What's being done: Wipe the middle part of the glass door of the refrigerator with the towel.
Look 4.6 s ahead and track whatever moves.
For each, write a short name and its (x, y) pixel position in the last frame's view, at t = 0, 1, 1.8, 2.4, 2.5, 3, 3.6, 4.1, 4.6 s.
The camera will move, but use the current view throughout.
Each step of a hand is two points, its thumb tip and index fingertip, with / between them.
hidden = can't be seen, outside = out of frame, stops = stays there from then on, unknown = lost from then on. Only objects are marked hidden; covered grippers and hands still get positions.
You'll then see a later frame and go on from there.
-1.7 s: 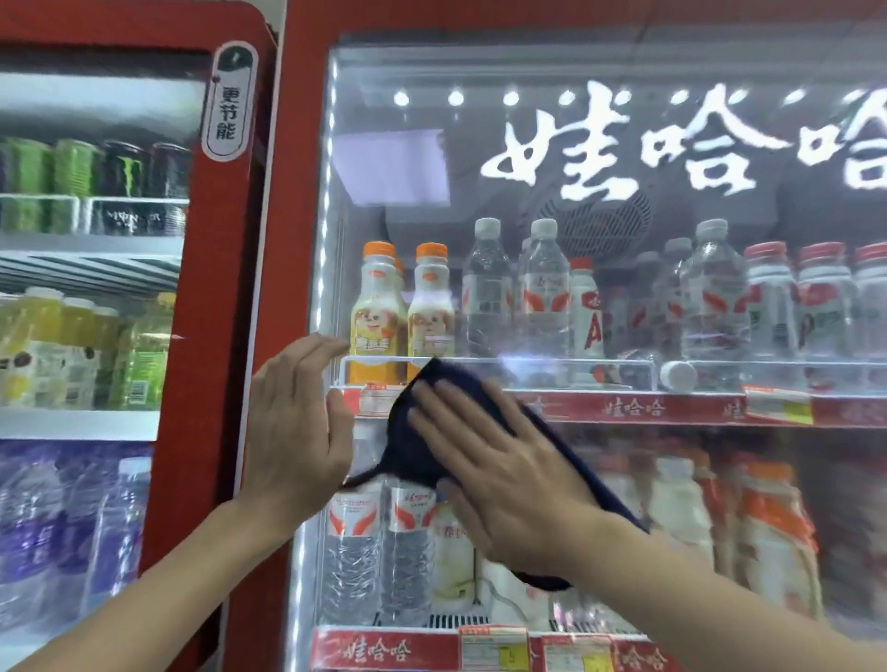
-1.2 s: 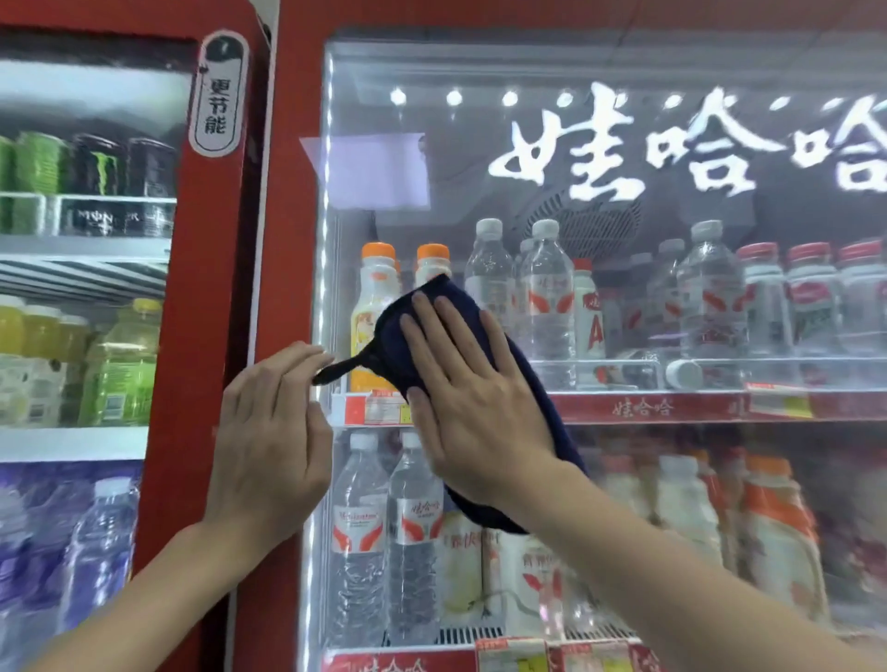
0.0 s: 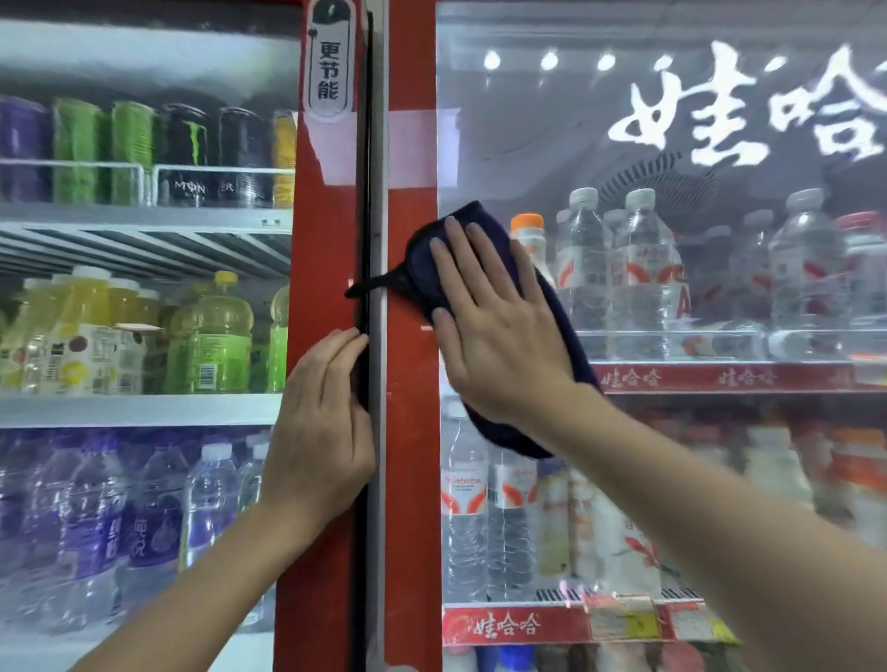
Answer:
dark blue towel: (495, 326) (448, 453) (522, 519) (593, 522) (595, 531) (583, 478) (646, 465) (717, 534) (748, 444)
left hand: (341, 395)/(352, 333) (448, 444)/(432, 374) (570, 487)/(566, 422) (638, 488)/(646, 421) (640, 505)/(652, 437) (639, 464)/(638, 391) (704, 462)/(726, 410) (774, 550)/(800, 492) (802, 434)/(808, 371)
right hand: (443, 309)/(449, 244) (503, 404)/(456, 344) (659, 510)/(676, 443) (728, 519)/(736, 441) (738, 526)/(739, 438) (744, 530)/(746, 440) (837, 487)/(841, 420) (876, 489)/(883, 425) outside

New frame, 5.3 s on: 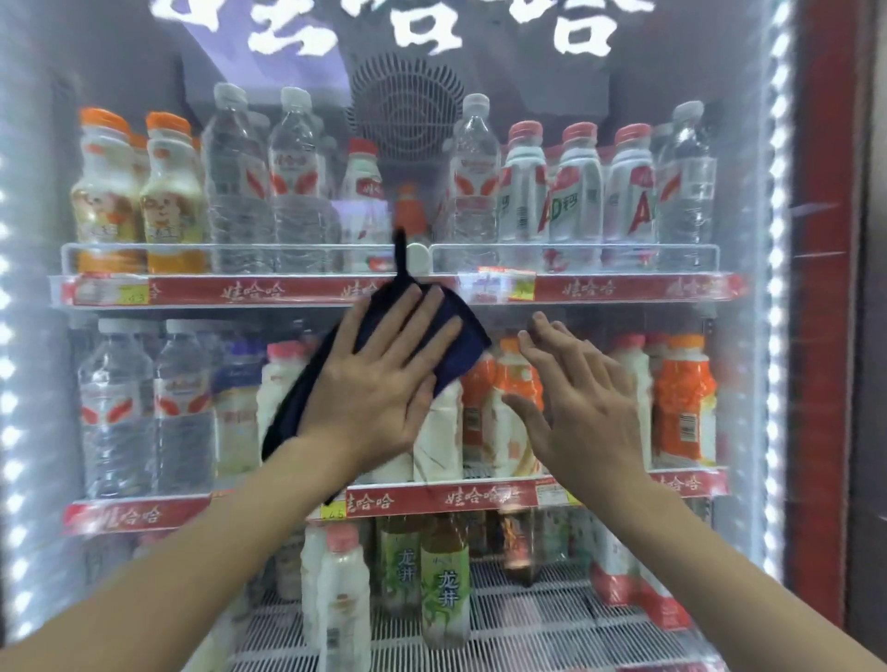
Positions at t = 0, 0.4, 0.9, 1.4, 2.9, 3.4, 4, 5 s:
dark blue towel: (374, 381) (385, 308) (435, 330) (505, 393) (609, 320) (652, 334) (721, 362) (792, 422)
left hand: (430, 372)/(445, 314) (439, 298)/(462, 244) (486, 332)/(518, 286) (553, 403)/(585, 356) (655, 308)/(675, 257) (705, 332)/(730, 287) (771, 371)/(802, 328) (811, 385)/(789, 338)
right hand: (511, 391)/(531, 338) (573, 382)/(603, 330) (630, 381)/(648, 324) (658, 390)/(677, 327) (782, 413)/(793, 335) (800, 413)/(832, 324) (841, 418)/(839, 341) outside/(883, 507)

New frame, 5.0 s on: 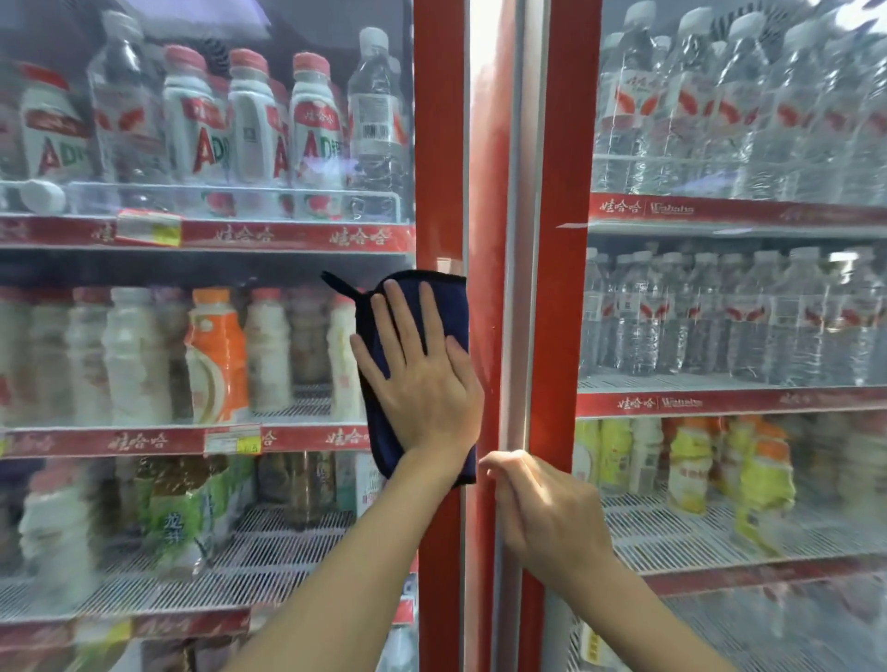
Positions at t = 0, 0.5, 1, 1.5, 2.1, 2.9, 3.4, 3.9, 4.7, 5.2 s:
dark blue towel: (414, 377) (409, 376) (387, 418) (343, 398) (269, 397) (211, 456) (192, 402) (134, 347) (27, 452) outside
left hand: (447, 340)/(418, 290) (364, 341)/(376, 280) (242, 387)/(258, 344) (184, 394)/(199, 353) (114, 391)/(133, 354) (80, 413)/(100, 364) (63, 414)/(24, 351) outside outside outside
right hand: (503, 471)/(489, 463) (418, 339)/(417, 302) (343, 409)/(338, 354) (308, 387)/(311, 328) (236, 389)/(233, 328) (179, 458)/(158, 401) (162, 401)/(144, 342) (102, 345)/(76, 287) outside outside

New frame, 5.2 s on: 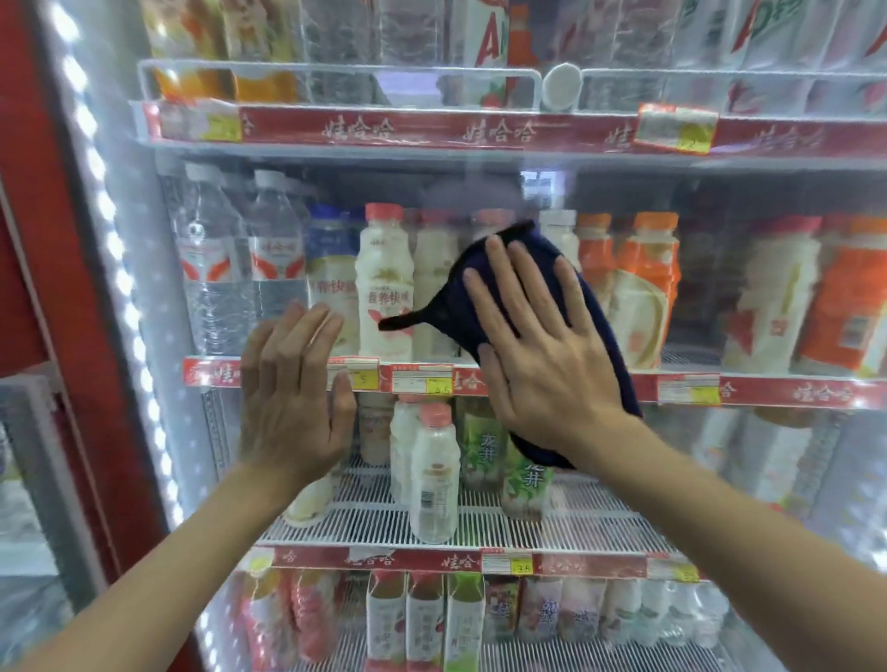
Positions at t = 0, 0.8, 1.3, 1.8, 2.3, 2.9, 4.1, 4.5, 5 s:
dark blue towel: (538, 341) (424, 408) (401, 330) (343, 445) (243, 469) (183, 470) (210, 506) (236, 495) (321, 449)
left hand: (339, 366)/(326, 312) (281, 377)/(281, 322) (218, 385)/(200, 323) (130, 377)/(147, 350) (43, 379)/(87, 387) (35, 392)/(71, 394) (249, 501)/(247, 446) (282, 500)/(282, 456) (372, 462)/(380, 411)
right hand: (486, 335)/(482, 262) (381, 401)/(380, 337) (359, 309)/(352, 234) (308, 438)/(277, 377) (221, 461)/(196, 400) (148, 443)/(153, 382) (325, 523)/(313, 480) (347, 544)/(335, 502) (424, 562)/(422, 516)

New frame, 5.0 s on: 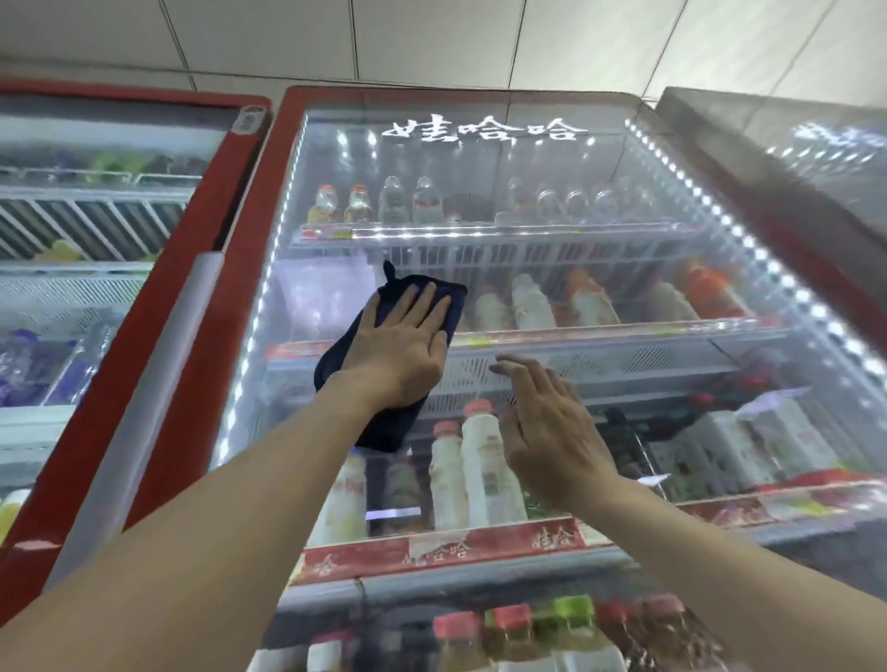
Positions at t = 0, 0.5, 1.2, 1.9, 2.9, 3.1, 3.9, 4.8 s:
dark blue towel: (391, 356) (414, 379) (445, 363) (496, 367) (629, 433) (607, 394) (645, 354) (745, 411)
left hand: (441, 327)/(444, 289) (470, 356)/(478, 314) (501, 340)/(498, 299) (551, 346)/(546, 304) (687, 397)/(670, 345) (664, 360)/(647, 316) (693, 325)/(677, 290) (805, 377)/(784, 331)
right hand: (505, 404)/(491, 368) (571, 378)/(561, 347) (600, 375)/(586, 346) (653, 395)/(627, 364) (742, 404)/(696, 366) (758, 382)/(750, 347) (807, 364)/(776, 343) (858, 355)/(824, 330)

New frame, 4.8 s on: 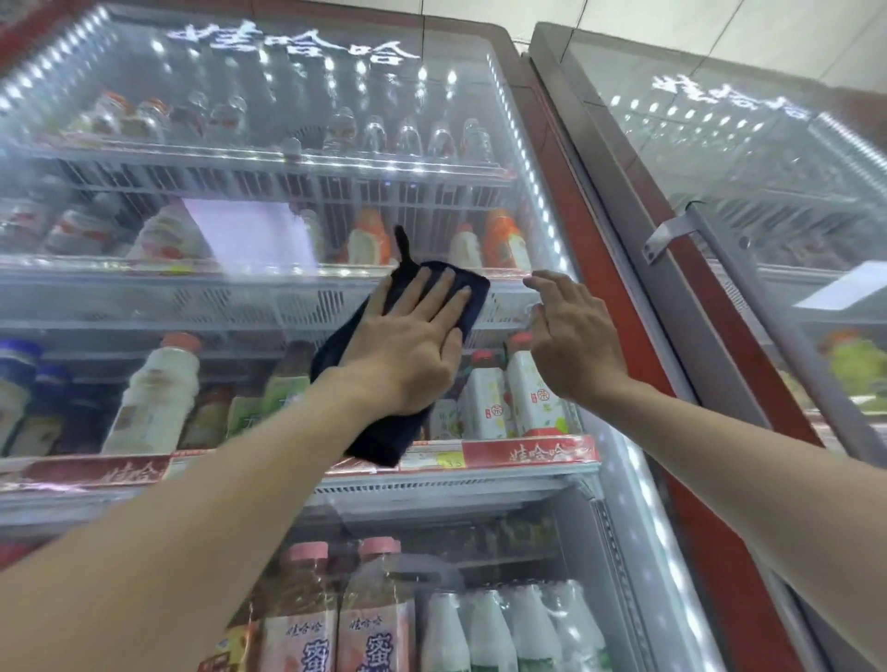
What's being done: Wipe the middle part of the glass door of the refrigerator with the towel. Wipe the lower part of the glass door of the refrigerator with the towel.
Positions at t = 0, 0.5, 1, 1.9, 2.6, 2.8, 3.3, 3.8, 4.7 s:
dark blue towel: (399, 358) (439, 312) (490, 353) (573, 334) (612, 386) (622, 383) (599, 354) (527, 397) (427, 463)
left hand: (458, 323)/(464, 274) (493, 282)/(490, 242) (547, 326)/(554, 282) (613, 298)/(588, 259) (587, 338)/(568, 311) (553, 351)/(565, 311) (394, 423)/(400, 387) (299, 399)/(320, 367) (242, 431)/(270, 377)
right hand: (539, 306)/(527, 280) (585, 330)/(567, 296) (629, 337)/(604, 305) (713, 316)/(671, 277) (720, 321)/(677, 307) (644, 335)/(627, 312) (553, 351)/(546, 300) (468, 401)/(461, 358) (381, 443)/(370, 382)

